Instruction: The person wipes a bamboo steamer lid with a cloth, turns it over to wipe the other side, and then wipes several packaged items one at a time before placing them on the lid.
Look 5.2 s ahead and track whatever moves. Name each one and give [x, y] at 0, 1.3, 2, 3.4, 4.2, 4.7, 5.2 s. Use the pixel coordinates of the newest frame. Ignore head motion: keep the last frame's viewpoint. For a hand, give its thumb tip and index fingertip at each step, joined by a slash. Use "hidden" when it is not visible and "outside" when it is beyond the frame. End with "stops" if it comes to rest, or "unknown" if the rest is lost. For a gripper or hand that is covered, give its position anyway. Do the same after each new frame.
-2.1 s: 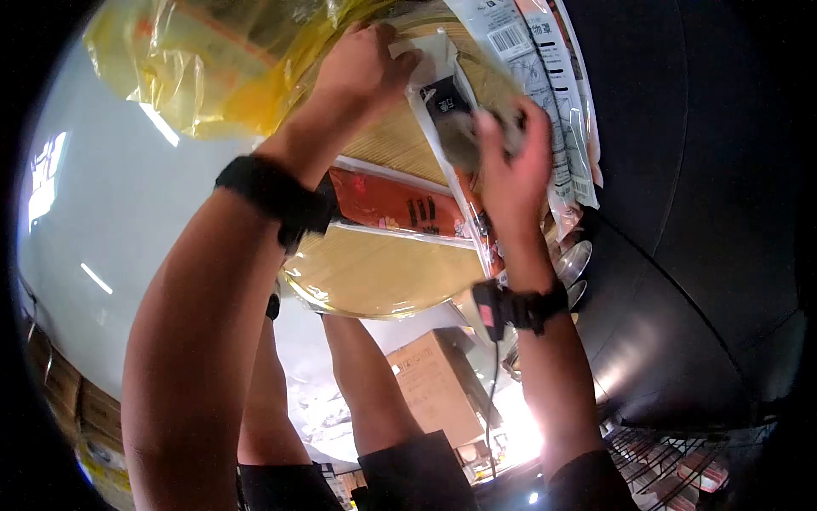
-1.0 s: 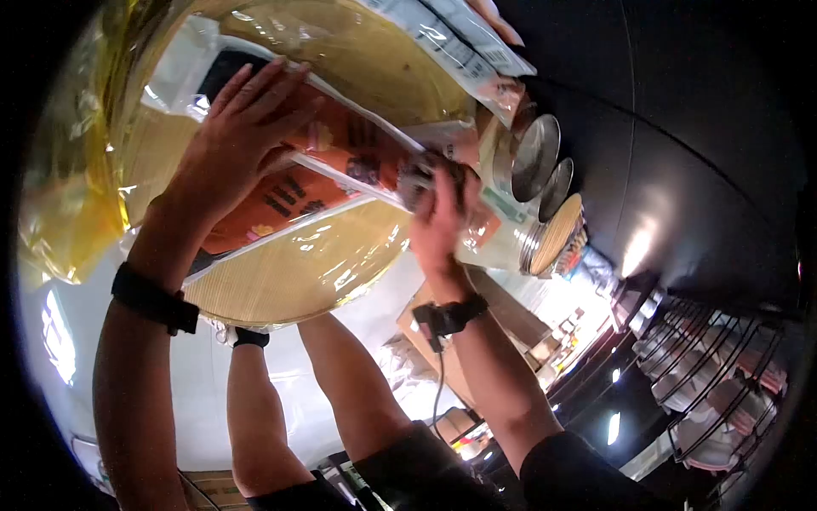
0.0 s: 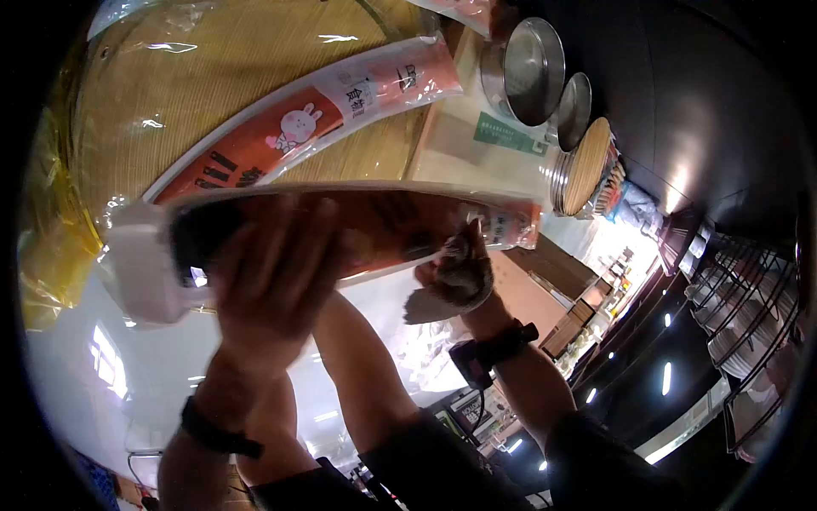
gray-brown cleaning cloth: [449, 284] [468, 274] [444, 140] [302, 278] [316, 226] [202, 240] [430, 302]
long orange food cover package: [364, 233] [441, 175] stops
long orange food cover package: [300, 125] [418, 206] [416, 94] hidden hidden [460, 137] [460, 137]
long orange food cover package: outside outside outside [276, 181] [220, 148] [211, 132] [232, 193]
left hand: [320, 268]/[345, 232] [300, 266]/[340, 137] [206, 320]/[178, 275] [113, 344]/[114, 274] [123, 207]/[114, 221] [132, 196]/[138, 204] [135, 186]/[137, 178]
right hand: [469, 239]/[434, 241] [465, 244]/[450, 233] [437, 83]/[455, 51] [244, 276]/[266, 247] [319, 234]/[305, 182] [211, 258]/[184, 233] [427, 293]/[428, 289]

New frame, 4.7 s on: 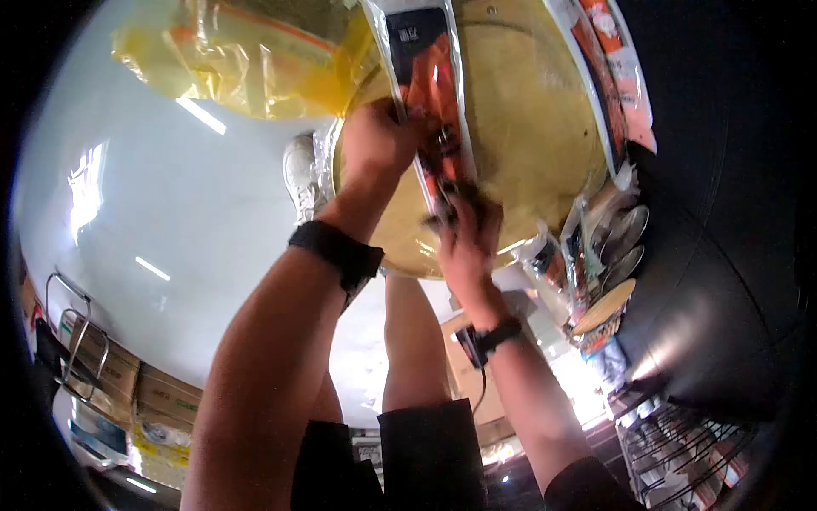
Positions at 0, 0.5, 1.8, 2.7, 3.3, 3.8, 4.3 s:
gray-brown cleaning cloth: [460, 204] [473, 337] [445, 300] [548, 194] [533, 156] [537, 164] [541, 196]
long orange food cover package: [434, 115] [405, 165] [401, 96] [434, 137] [391, 136] [380, 159] [419, 189]
left hand: [421, 119]/[405, 123] [422, 114]/[409, 103] [513, 151]/[527, 123] [345, 170]/[375, 129] [229, 212]/[257, 170] [189, 255]/[221, 212] [216, 296]/[235, 237]
right hand: [448, 218]/[453, 190] [476, 329]/[476, 327] [458, 299]/[457, 290] [527, 194]/[549, 192] [508, 164]/[534, 151] [515, 169]/[538, 152] [520, 207]/[547, 193]

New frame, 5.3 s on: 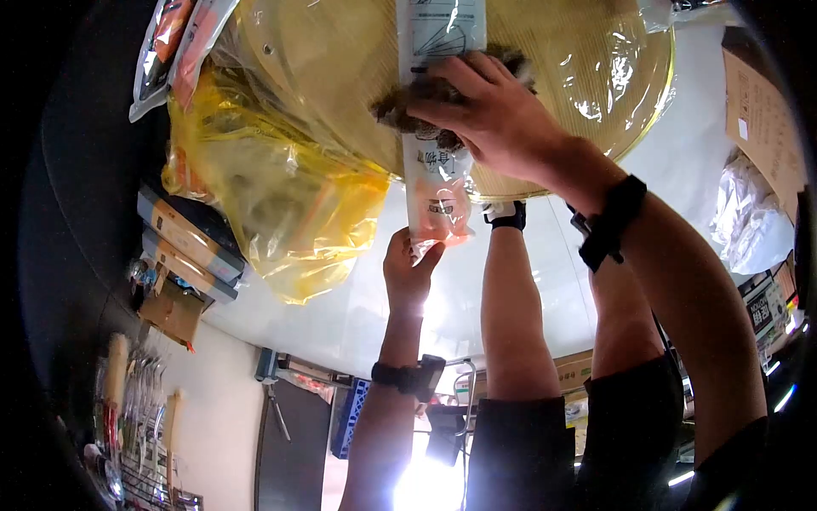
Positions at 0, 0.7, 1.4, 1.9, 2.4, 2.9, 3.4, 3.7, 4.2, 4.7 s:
gray-brown cleaning cloth: [428, 105] outside outside outside [598, 274] [665, 270] [760, 186] [727, 199] [762, 248] [794, 225]
long orange food cover package: [442, 89] [449, 118] [439, 146] [431, 145] [465, 180] [561, 151] [690, 53] hidden hidden hidden
left hand: [435, 239]/[421, 229] [431, 255]/[430, 252] [413, 313]/[411, 311] [415, 332]/[412, 330] [454, 469]/[432, 449] [518, 471]/[529, 464] [754, 151]/[739, 112] unknown
right hand: [458, 127]/[415, 113] outside outside outside [626, 180]/[521, 148] [669, 225]/[622, 183] [772, 162]/[754, 122] [742, 173]/[727, 157] [764, 274]/[769, 198] unknown

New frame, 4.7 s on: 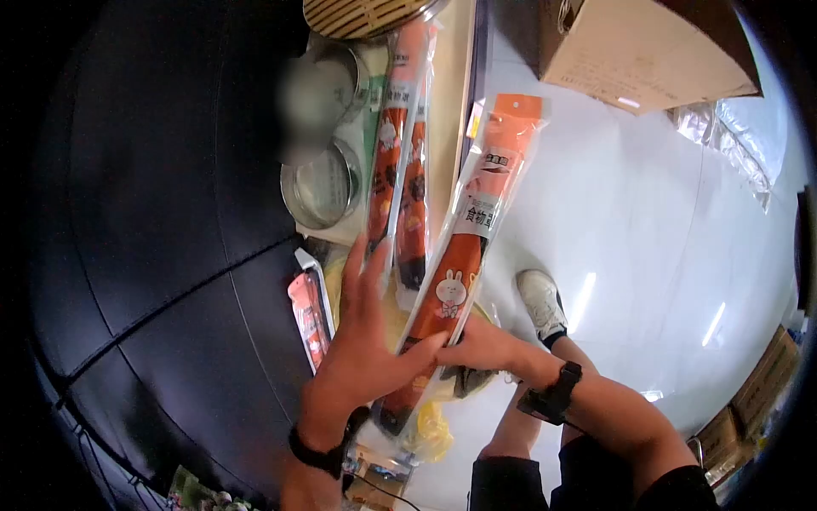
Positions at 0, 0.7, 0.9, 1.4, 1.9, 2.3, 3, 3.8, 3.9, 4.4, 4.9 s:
gray-brown cleaning cloth: [470, 376] [590, 313] [598, 316] [577, 325] [561, 326] [484, 363] [506, 344] [517, 408] [516, 404] [442, 434] [416, 430]
long orange food cover package: [457, 268] [369, 158] [361, 195] [350, 252] stops
long orange food cover package: [308, 319] [308, 319] [308, 319] [305, 319] [287, 333] [331, 406] [391, 377] [399, 387] [408, 383] [431, 395] [430, 439]
left hand: [432, 336]/[380, 238] [373, 234]/[361, 204] [364, 265]/[349, 249] [307, 323]/[294, 321] [286, 331]/[288, 336] [326, 399]/[325, 393] [414, 373]/[422, 381] [432, 400]/[453, 375] [444, 396]/[471, 383] [477, 440]/[486, 418] [464, 424]/[465, 416]
right hand: [432, 358]/[418, 328] [571, 291]/[577, 277] [580, 295]/[587, 280] [557, 307]/[560, 289] [547, 313]/[547, 300] [475, 386]/[465, 354] [479, 328]/[483, 326] [512, 435]/[497, 436] [510, 432]/[494, 434] [461, 447]/[443, 444] [427, 432]/[419, 432]

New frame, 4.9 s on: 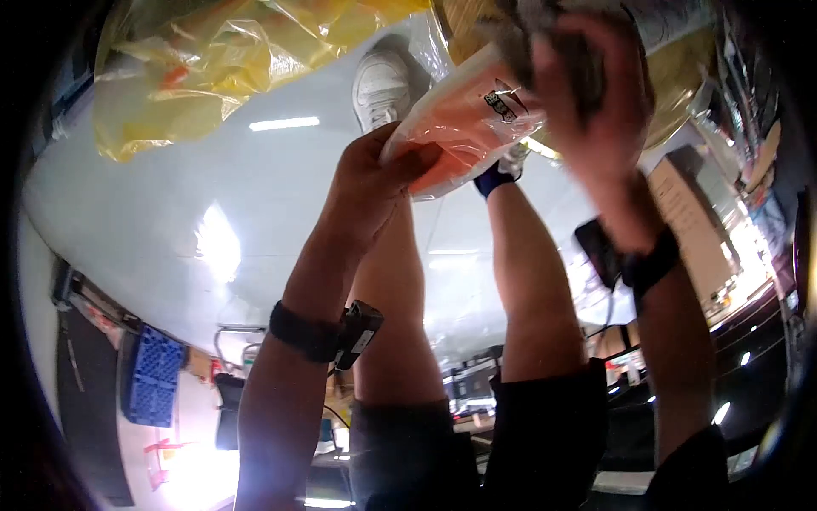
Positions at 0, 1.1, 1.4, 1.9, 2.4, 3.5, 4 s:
gray-brown cleaning cloth: [555, 57] [710, 26] outside hidden [650, 102] outside [519, 28]
long orange food cover package: [485, 109] [553, 32] [547, 34] [609, 13] [600, 31] [520, 16] [527, 46]
left hand: [428, 150]/[430, 132] [361, 148]/[370, 138] [356, 152]/[363, 142] [479, 79]/[506, 23] [503, 66]/[483, 71] [381, 148]/[394, 149] [364, 197]/[373, 198]
right hand: [511, 86]/[525, 59] [713, 24]/[709, 5] [644, 5]/outside unknown

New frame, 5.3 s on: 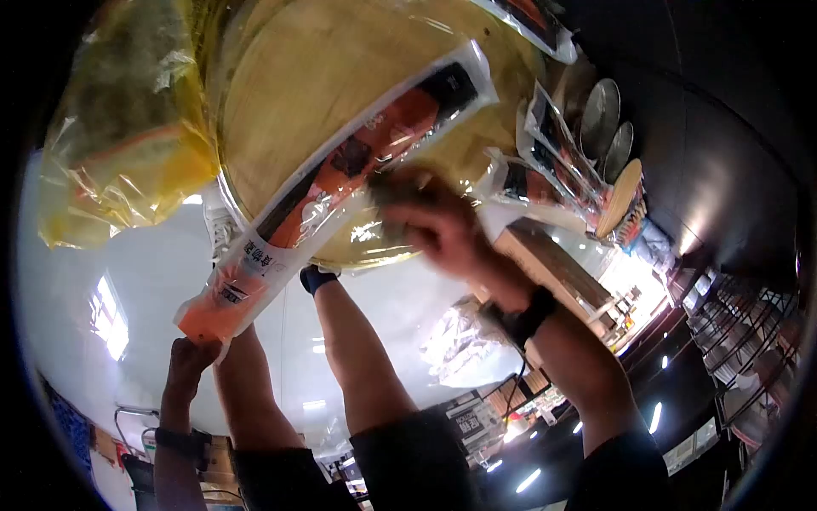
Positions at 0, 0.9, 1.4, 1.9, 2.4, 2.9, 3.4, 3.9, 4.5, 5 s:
gray-brown cleaning cloth: [396, 202] [461, 352] [547, 278] [494, 294] [462, 312] [450, 305] [442, 291] [473, 295] [456, 334] [421, 205]
long orange food cover package: [332, 179] [331, 253] [371, 226] [509, 143] [532, 148] [508, 151] [508, 151] [508, 151] hidden hidden
long orange food cover package: [530, 23] [530, 23] [530, 23] [530, 23] [530, 23] [508, 4] outside [564, 105] [512, 254] [310, 162]
left hand: [215, 347]/[216, 338] [187, 299]/[256, 216] [286, 227]/[298, 191] [550, 158]/[536, 150] [554, 163]/[548, 181] outside outside [541, 83]/[550, 77] [471, 306]/[531, 235] [227, 263]/[222, 244]
right hand: [413, 220]/[392, 208] [425, 354]/[408, 338] [545, 266]/[549, 245] [489, 294]/[498, 285] [462, 310]/[464, 304] [455, 294]/[454, 293] [444, 285]/[445, 283] [481, 285]/[476, 280] [479, 316]/[437, 306] [410, 190]/[431, 171]

